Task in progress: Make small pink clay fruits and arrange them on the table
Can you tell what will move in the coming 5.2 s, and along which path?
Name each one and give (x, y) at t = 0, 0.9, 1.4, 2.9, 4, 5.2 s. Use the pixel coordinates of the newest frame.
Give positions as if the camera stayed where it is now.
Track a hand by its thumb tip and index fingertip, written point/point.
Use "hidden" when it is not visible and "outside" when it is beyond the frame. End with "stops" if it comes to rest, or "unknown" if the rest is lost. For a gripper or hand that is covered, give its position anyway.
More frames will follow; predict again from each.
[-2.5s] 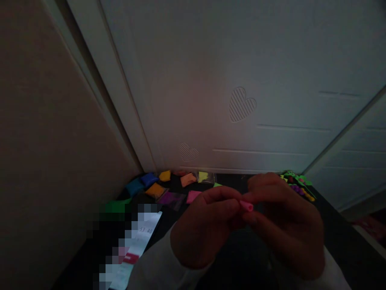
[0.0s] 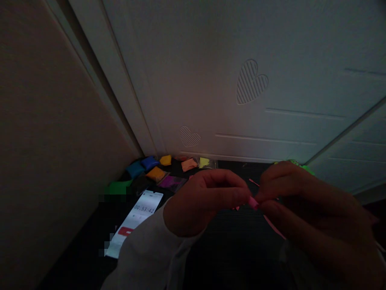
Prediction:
small pink clay piece: (253, 203) (252, 202) (251, 206) (251, 205) (248, 197) (237, 180)
left hand: (249, 197)/(247, 201) (249, 195)/(248, 203) (247, 199)/(248, 205) (242, 195)/(243, 203) (241, 189)/(245, 199) (237, 183)/(235, 180)
right hand: (261, 209)/(258, 206) (261, 211)/(258, 208) (256, 205)/(257, 209) (261, 205)/(257, 198) (249, 204)/(248, 190) (343, 159)/(341, 150)

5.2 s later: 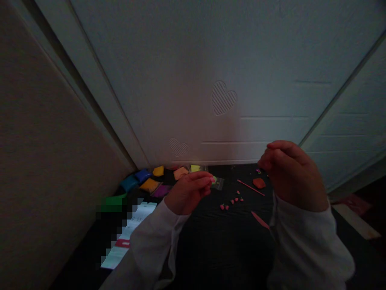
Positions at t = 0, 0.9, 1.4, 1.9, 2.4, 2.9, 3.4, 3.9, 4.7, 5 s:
small pink clay piece: (213, 179) (209, 217) stops
clear bag of light green clay: (215, 182) (215, 182) (212, 181) (209, 181) (195, 186) (192, 192) (191, 193) (191, 186) (187, 189) (188, 189)
left hand: (212, 181)/(211, 180) (205, 205)/(204, 204) (201, 201)/(203, 199) (202, 202)/(204, 200) (202, 199)/(185, 179) (200, 199)/(187, 183) (199, 199)/(186, 182) (199, 200)/(180, 183) (189, 196)/(191, 203) (189, 197)/(191, 203)
right hand: (274, 153)/(273, 146) (292, 145)/(288, 142) (215, 187)/(218, 177) (218, 181)/(217, 179) (207, 180)/(207, 176) (198, 186)/(199, 177) (200, 175)/(200, 171) (200, 180)/(201, 183) (194, 185)/(196, 188) (194, 187)/(195, 187)

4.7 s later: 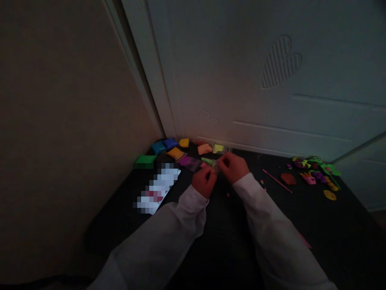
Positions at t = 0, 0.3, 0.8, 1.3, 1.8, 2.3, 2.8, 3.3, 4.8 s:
left hand: (213, 170)/(213, 177) (212, 172)/(213, 177) (210, 164)/(210, 159) (214, 167)/(214, 163) (209, 163)/(208, 159) (209, 163)/(209, 160) (209, 163)/(210, 160) (209, 164)/(210, 160) (215, 169)/(215, 164)
right hand: (219, 162)/(219, 165) (218, 163)/(219, 164) (219, 164)/(215, 162) (217, 166)/(216, 166) (227, 156)/(227, 157) (229, 157)/(229, 158) (235, 153)/(233, 147) (238, 154)/(238, 153) (219, 164)/(220, 165)

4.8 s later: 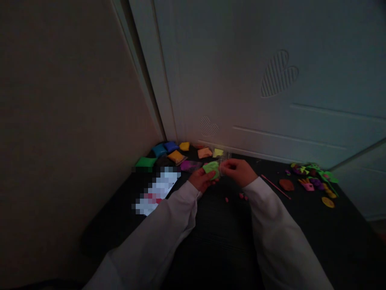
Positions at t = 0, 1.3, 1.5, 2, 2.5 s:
clear bag of light green clay: (213, 169) (211, 169) (210, 168) (214, 171) (223, 175)
left hand: (216, 174)/(216, 169) (211, 170)/(213, 167) (210, 169)/(212, 166) (215, 173)/(215, 168) (224, 177)/(223, 172)
right hand: (221, 169)/(221, 170) (220, 172)/(219, 172) (225, 164)/(225, 164) (269, 149)/(271, 146) (305, 144)/(309, 139)

